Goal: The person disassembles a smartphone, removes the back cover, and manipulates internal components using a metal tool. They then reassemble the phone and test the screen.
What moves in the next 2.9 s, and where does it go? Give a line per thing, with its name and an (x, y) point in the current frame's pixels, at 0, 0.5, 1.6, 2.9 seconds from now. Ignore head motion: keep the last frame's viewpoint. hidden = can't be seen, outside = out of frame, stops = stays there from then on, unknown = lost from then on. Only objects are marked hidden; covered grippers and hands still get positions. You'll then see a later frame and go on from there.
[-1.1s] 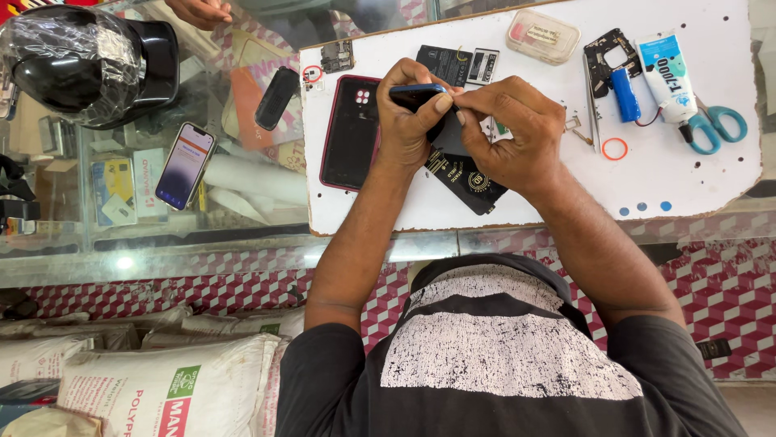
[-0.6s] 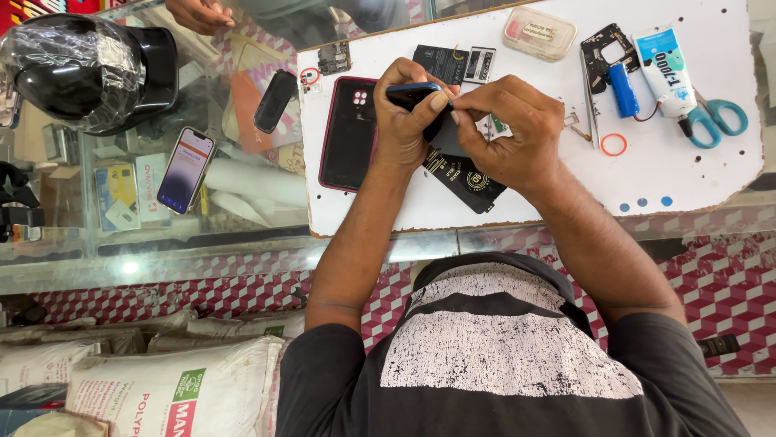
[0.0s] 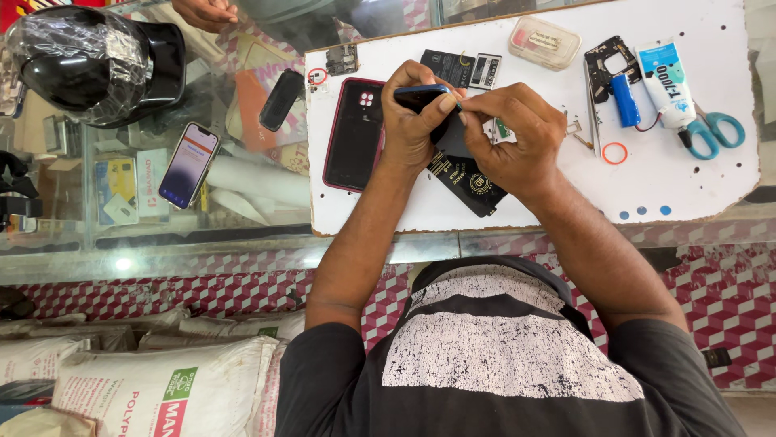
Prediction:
blue-edged black smartphone: (433, 113) (449, 122) (435, 115) (444, 127)

